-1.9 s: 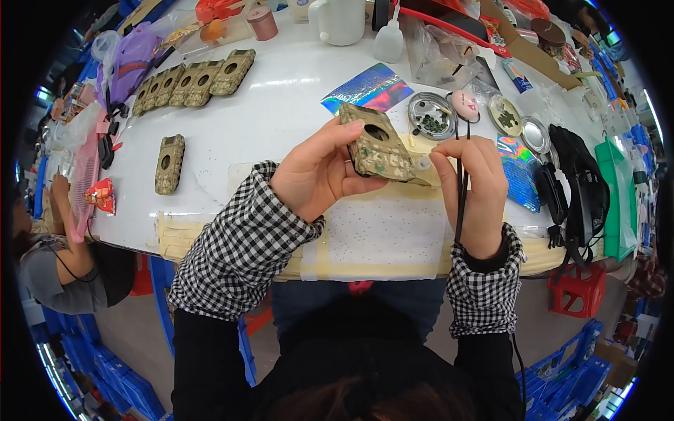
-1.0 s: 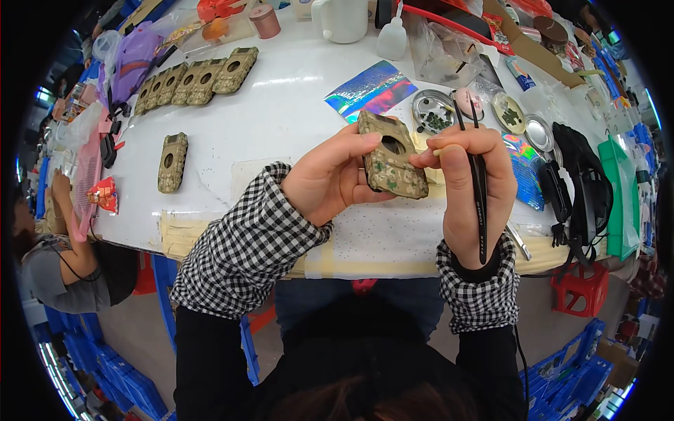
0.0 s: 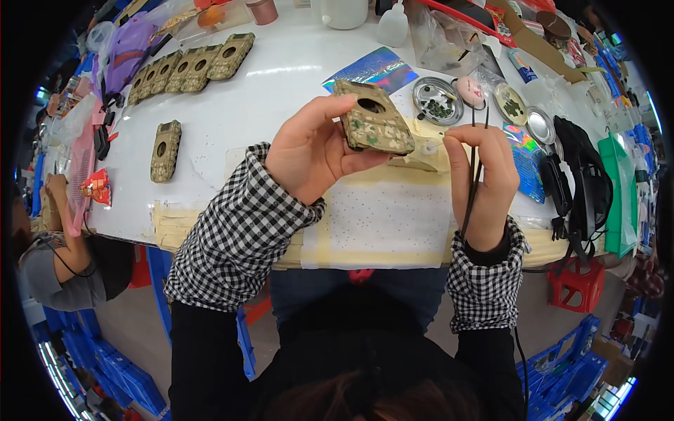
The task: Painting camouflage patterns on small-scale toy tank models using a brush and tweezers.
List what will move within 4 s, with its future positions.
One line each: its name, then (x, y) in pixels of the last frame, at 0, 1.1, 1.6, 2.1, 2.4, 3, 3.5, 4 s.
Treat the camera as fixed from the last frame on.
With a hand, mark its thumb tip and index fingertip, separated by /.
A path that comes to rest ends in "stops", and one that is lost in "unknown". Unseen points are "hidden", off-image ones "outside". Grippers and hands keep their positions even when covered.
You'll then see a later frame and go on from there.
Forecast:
camouflage toy tank hull: (373, 118) (376, 119) (375, 119) (376, 119) (376, 119) (377, 118) (373, 119) (350, 144)
black tweezers: (473, 174) (469, 236) (459, 230) (454, 229) (454, 228) (459, 237) (430, 295) (443, 283)
right hand: (449, 141)/(460, 137) (442, 234)/(445, 228) (430, 225)/(433, 224) (424, 224)/(427, 224) (423, 224)/(428, 223) (427, 232)/(434, 228) (411, 292)/(425, 287) (423, 276)/(439, 269)

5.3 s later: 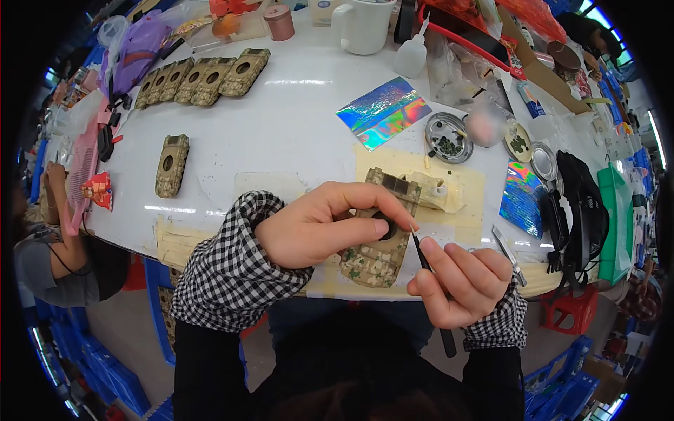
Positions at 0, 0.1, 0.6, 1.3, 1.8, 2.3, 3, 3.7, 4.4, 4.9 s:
camouflage toy tank hull: (381, 229) (381, 228) (382, 223) (382, 230) (377, 256) (375, 262) (377, 261) (381, 236) (387, 219) (391, 222)
black tweezers: (434, 292) (436, 292) (441, 289) (471, 269) (486, 218) (477, 214) (476, 212) (494, 213) (467, 218) (461, 221)
left hand: (384, 228)/(409, 227) (385, 227)/(409, 226) (386, 226)/(410, 222) (392, 225)/(406, 229) (392, 241)/(412, 248) (386, 252)/(404, 260) (386, 252)/(404, 260) (384, 220)/(407, 221) (375, 208)/(409, 199) (378, 215)/(416, 190)
right hand: (417, 279)/(429, 274) (418, 278)/(431, 274) (419, 276)/(437, 268) (433, 268)/(455, 242) (477, 218)/(460, 214) (464, 208)/(449, 219) (461, 211)/(449, 219) (489, 208)/(468, 212) (446, 222)/(431, 218) (439, 226)/(429, 220)

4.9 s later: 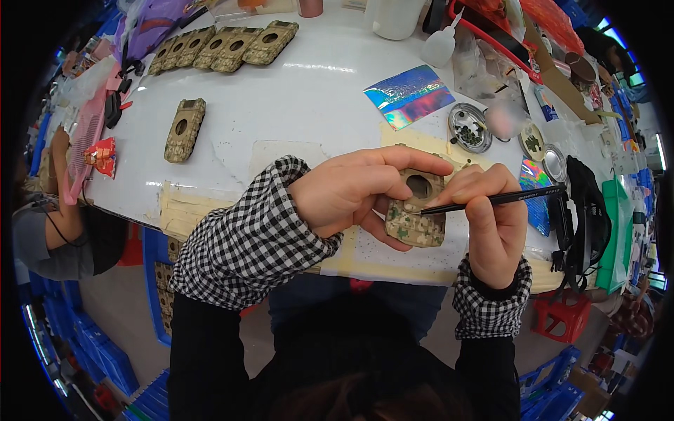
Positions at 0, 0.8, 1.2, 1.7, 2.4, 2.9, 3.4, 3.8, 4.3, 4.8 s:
camouflage toy tank hull: (418, 199) (418, 199) (417, 199) (421, 192) (427, 180) (427, 180) (428, 181) (426, 181) stops
black tweezers: (492, 200) (491, 203) (491, 204) (503, 201) (506, 198) (505, 199) (504, 201) (503, 202) (503, 203) (498, 206)
left hand: (410, 189)/(442, 171) (409, 189)/(442, 171) (408, 187)/(441, 170) (405, 171)/(441, 147) (416, 151)/(437, 136) stops
right hand: (472, 203)/(460, 198) (472, 204)/(461, 198) (473, 208)/(462, 200) (498, 205)/(482, 189) (494, 198)/(483, 185) (491, 197)/(482, 185) (489, 200)/(481, 188) (487, 201)/(480, 189) (489, 203)/(483, 188) (473, 205)/(469, 190)

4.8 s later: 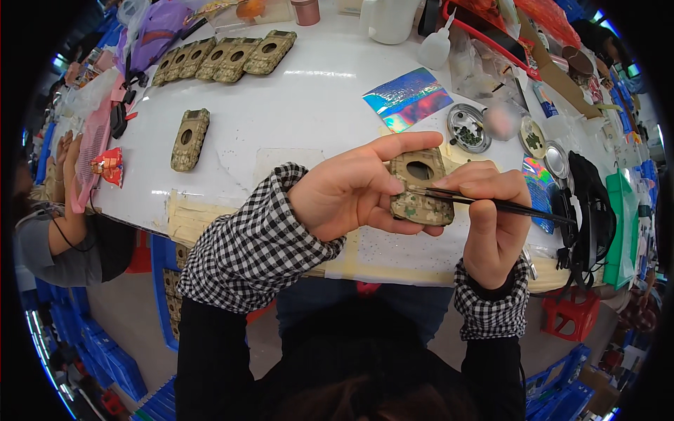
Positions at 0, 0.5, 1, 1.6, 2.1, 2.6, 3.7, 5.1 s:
camouflage toy tank hull: (420, 183) (420, 183) (420, 183) (400, 146) (402, 161) (399, 159) (409, 175) (398, 160)
black tweezers: (495, 204) (494, 205) (499, 202) (517, 193) (522, 210) (486, 185) (492, 203) (471, 260)
small thin applicator stick: hidden hidden hidden hidden (465, 167) (458, 167) (450, 176) (470, 180)
left hand: (398, 181)/(432, 142) (397, 183)/(432, 142) (396, 182)/(431, 141) (368, 139)/(406, 114) (387, 139)/(417, 126) (381, 139)/(409, 134) (395, 152)/(423, 149) (382, 138)/(407, 137)
right hand: (470, 204)/(466, 189) (470, 206)/(467, 189) (486, 204)/(477, 184) (529, 193)/(505, 173) (497, 176)/(499, 167) (467, 170)/(478, 163) (460, 172)/(461, 168) (443, 253)/(457, 224)

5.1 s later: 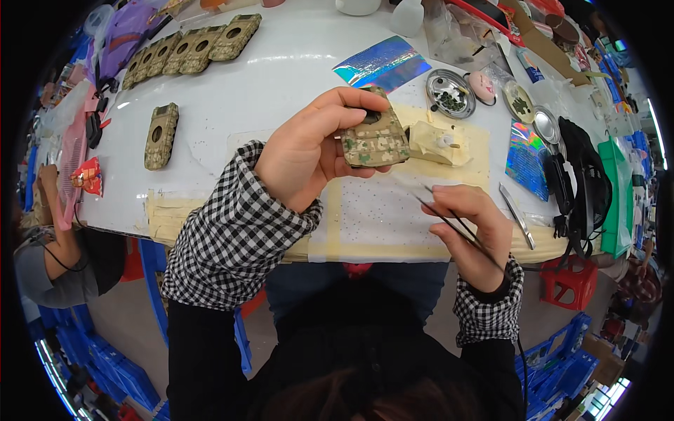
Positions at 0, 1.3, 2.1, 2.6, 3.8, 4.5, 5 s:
black tweezers: (463, 230) (490, 235) (469, 279) (470, 277) (472, 275) (475, 272) (490, 247)
right hand: (432, 225)/(445, 193) (465, 234)/(463, 232) (442, 264)/(455, 253) (442, 263)/(455, 252) (443, 261)/(456, 250) (445, 259)/(458, 249) (465, 240)/(466, 236)

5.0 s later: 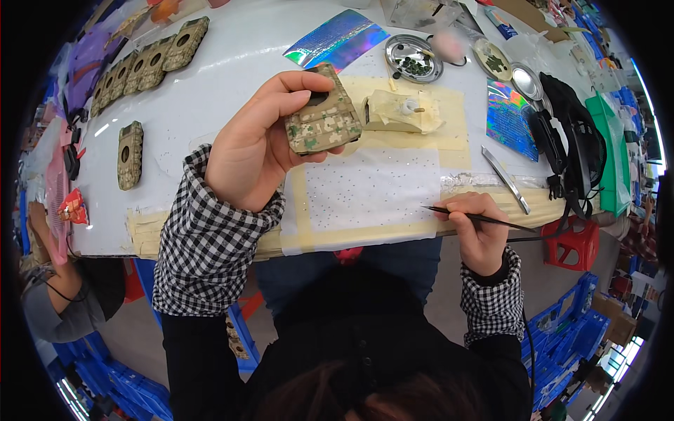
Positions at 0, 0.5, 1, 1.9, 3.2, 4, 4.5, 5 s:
camouflage toy tank hull: (322, 111) (327, 116) (337, 129) (336, 130) (341, 137) stops
black tweezers: (479, 218) (494, 168) (461, 152) (421, 202) (449, 105) (456, 113) (460, 118) (451, 108)
left hand: (295, 88)/(325, 81) (298, 90)/(322, 96) (327, 112)/(345, 123) (341, 131)/(350, 135) (347, 148)/(350, 146) stops
right hand: (450, 213)/(451, 209) (487, 160)/(474, 167) (412, 151)/(431, 124) (370, 180)/(387, 150) (423, 101)/(411, 108) unknown

